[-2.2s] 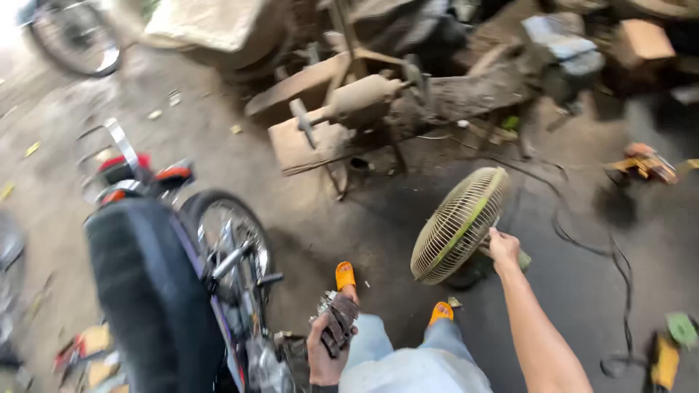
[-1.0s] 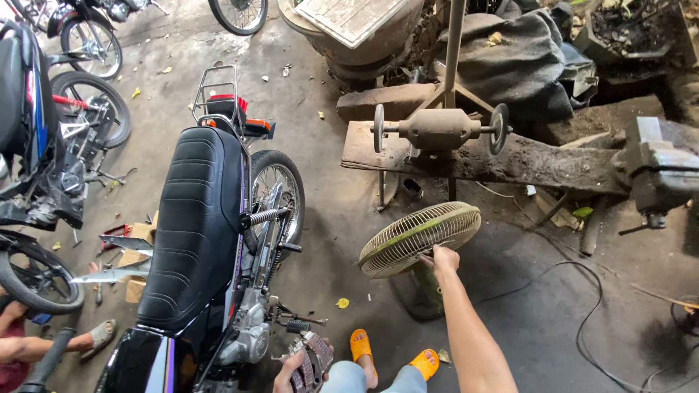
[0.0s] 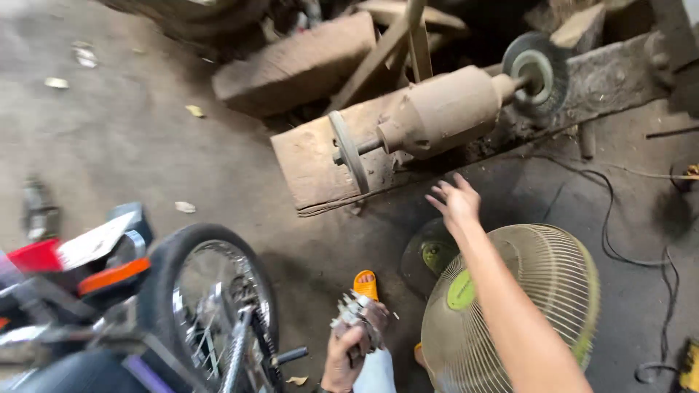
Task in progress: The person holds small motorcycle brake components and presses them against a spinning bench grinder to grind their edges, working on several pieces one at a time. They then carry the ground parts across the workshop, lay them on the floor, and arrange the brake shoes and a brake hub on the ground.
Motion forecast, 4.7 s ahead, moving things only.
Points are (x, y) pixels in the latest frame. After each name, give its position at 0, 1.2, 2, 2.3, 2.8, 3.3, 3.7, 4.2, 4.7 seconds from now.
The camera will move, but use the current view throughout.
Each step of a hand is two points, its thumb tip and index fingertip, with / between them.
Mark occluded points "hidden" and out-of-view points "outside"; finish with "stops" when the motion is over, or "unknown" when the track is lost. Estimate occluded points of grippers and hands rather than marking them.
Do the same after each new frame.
bunch of curved metal brake shoes: (362, 319) (344, 283) (295, 159) (298, 158) (315, 169) (304, 168) stops
curved metal brake shoe: hidden (378, 284) (403, 323) (402, 307) (403, 311) (388, 248) (386, 210) (385, 200) (386, 197)
left hand: (357, 329)/(374, 306) (342, 289)/(355, 273) (325, 192)/(299, 162) (324, 184)/(294, 160) (316, 176)/(304, 158) (371, 250)/(368, 237) (385, 212)/(386, 206) (381, 200)/(384, 198) (383, 198)/(385, 194)
right hand: (445, 185)/(456, 172) (381, 293)/(380, 280) (407, 333)/(411, 322) (405, 316)/(409, 306) (406, 321)/(410, 311) (396, 242)/(396, 242) (396, 209)/(398, 207) (398, 196)/(399, 194) (401, 194)/(402, 193)

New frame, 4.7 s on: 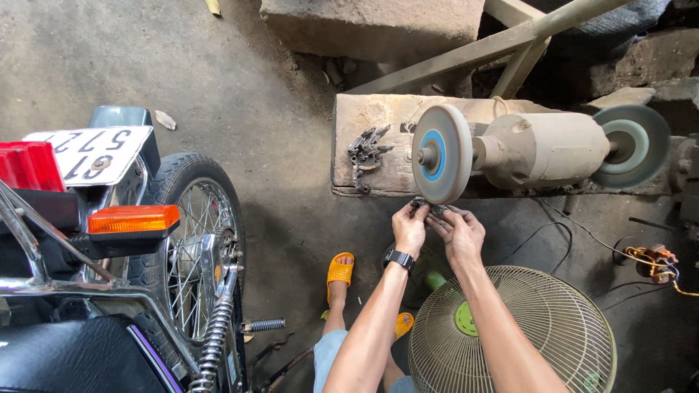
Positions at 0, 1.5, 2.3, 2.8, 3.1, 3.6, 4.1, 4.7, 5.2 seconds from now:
curved metal brake shoe: (430, 206) (436, 208) (436, 209) (438, 209) (429, 207) (428, 206) (432, 209) (408, 262) (433, 294)
left hand: (426, 206)/(428, 202) (431, 207)/(433, 203) (432, 208)/(435, 205) (437, 209)/(439, 206) (425, 207)/(427, 202) (425, 206)/(428, 201) (431, 209)/(433, 205) (405, 268)/(404, 246) (430, 290)/(433, 270)
right hand: (450, 211)/(449, 209) (454, 213)/(454, 211) (455, 213)/(454, 211) (458, 215)/(458, 213) (447, 210)/(446, 206) (449, 208)/(449, 207) (452, 206)/(456, 205) (428, 274)/(421, 260) (450, 290)/(437, 285)

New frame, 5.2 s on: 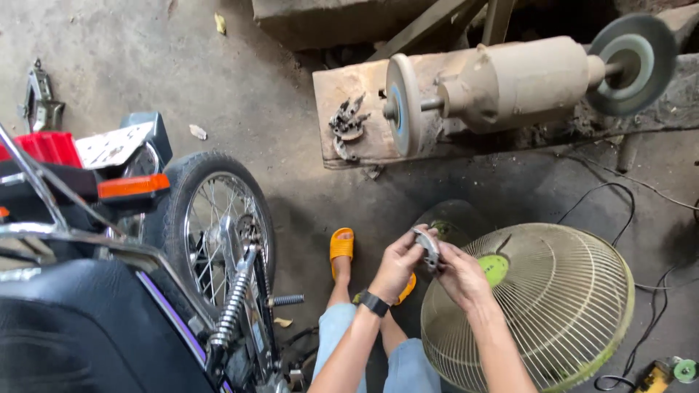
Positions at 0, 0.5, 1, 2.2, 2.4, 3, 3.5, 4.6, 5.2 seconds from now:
curved metal brake shoe: (427, 249) (446, 155) (443, 164) (414, 207) (415, 209) (412, 184) (409, 170) (426, 171) (433, 172)
left hand: (420, 243)/(426, 225) (389, 216)/(397, 209) (390, 217)/(398, 211) (411, 219)/(403, 207) (396, 210)/(403, 215) (397, 187)/(397, 188) (392, 168)/(391, 170) (404, 166)/(404, 167) (413, 168)/(411, 170)
right hand: (445, 245)/(434, 242) (440, 144)/(437, 144) (446, 159)/(444, 152) (430, 218)/(425, 208) (432, 226)/(434, 217) (414, 187)/(410, 183) (416, 175)/(413, 171) (427, 174)/(428, 170) (434, 174)/(433, 171)

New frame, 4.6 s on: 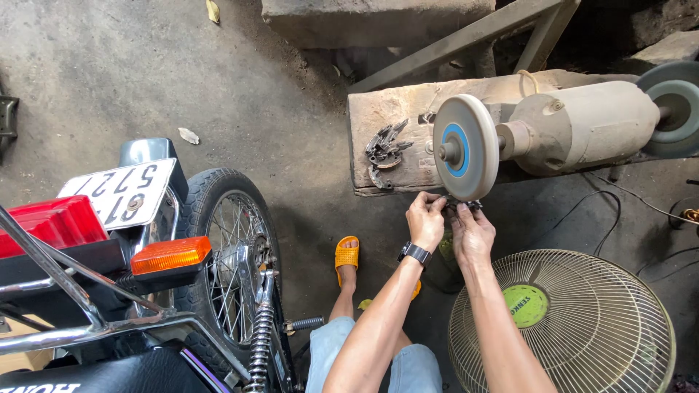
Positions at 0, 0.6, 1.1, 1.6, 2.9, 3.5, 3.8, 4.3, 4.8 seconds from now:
curved metal brake shoe: (462, 203) (469, 204) (445, 202) (422, 239) (431, 239) (437, 208) (439, 207) (445, 207) (447, 207)
curved metal brake shoe: (378, 179) (378, 179) (378, 179) (378, 179) (450, 227) (457, 199) (459, 199) (468, 202) (469, 202)
left hand: (441, 198)/(439, 198) (450, 201)/(447, 202) (436, 212)/(432, 213) (419, 253)/(405, 231) (445, 229)/(443, 220) (450, 199)/(452, 196) (455, 198)/(457, 196) (462, 199)/(464, 198) (465, 200)/(466, 197)
right hand: (462, 205)/(462, 200) (470, 206)/(467, 201) (451, 204)/(448, 204) (426, 244)/(418, 235) (467, 236)/(462, 232) (475, 203)/(472, 201) (480, 204)/(478, 201) (485, 206)/(485, 203) (487, 207)/(487, 203)

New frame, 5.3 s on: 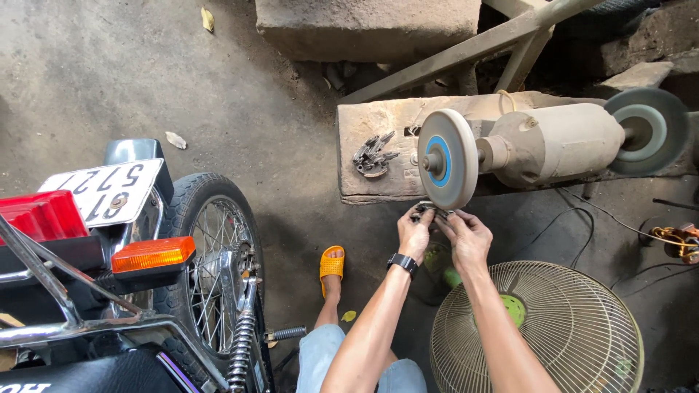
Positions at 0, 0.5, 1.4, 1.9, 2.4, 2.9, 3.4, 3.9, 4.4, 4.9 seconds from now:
curved metal brake shoe: (416, 216) (426, 217) (418, 220) (419, 224) (417, 277) (416, 277) (409, 272) (414, 269) (401, 264) (429, 277)
curved metal brake shoe: (435, 209) (447, 212) (437, 210) (433, 211) (441, 266) (462, 206) (470, 211) (473, 234) (464, 211) (449, 241)
left hand: (431, 209)/(434, 205) (443, 213)/(443, 206) (434, 212)/(435, 206) (434, 215)/(433, 208) (431, 269)/(436, 249) (429, 263)/(429, 247) (421, 262)/(424, 249) (425, 260)/(429, 251) (415, 260)/(419, 252) (445, 270)/(437, 256)
right hand: (454, 215)/(453, 210) (464, 219)/(464, 216) (457, 214)/(459, 211) (457, 214)/(460, 212) (457, 259)/(444, 259) (467, 196)/(464, 192) (474, 201)/(472, 197) (485, 230)/(471, 220) (470, 198)/(468, 195) (464, 234)/(452, 226)

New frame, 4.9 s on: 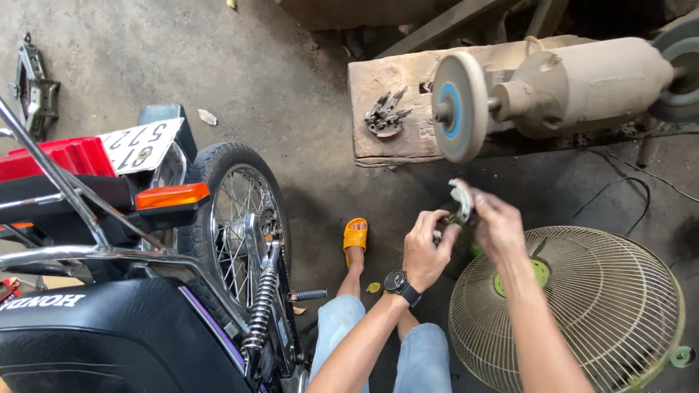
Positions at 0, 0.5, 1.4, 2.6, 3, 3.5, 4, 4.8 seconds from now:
curved metal brake shoe: (438, 235) (420, 231) (410, 218) (420, 225) (413, 226) (415, 226) (417, 228) (402, 226)
curved metal brake shoe: (462, 200) (458, 224) (481, 161) (480, 194) (486, 155) (489, 162) (490, 183) (490, 166)
left hand: (455, 228)/(447, 214) (436, 224)/(443, 221) (422, 211)/(424, 207) (435, 215)/(438, 215) (427, 217)/(430, 216) (429, 217)/(433, 215) (431, 218)/(430, 212) (415, 214)/(415, 218)
right hand: (479, 194)/(468, 187) (489, 228)/(479, 222) (481, 153)/(477, 148) (501, 194)/(487, 186) (481, 149)/(476, 148) (495, 155)/(488, 146) (510, 184)/(497, 173) (500, 158)/(489, 149)

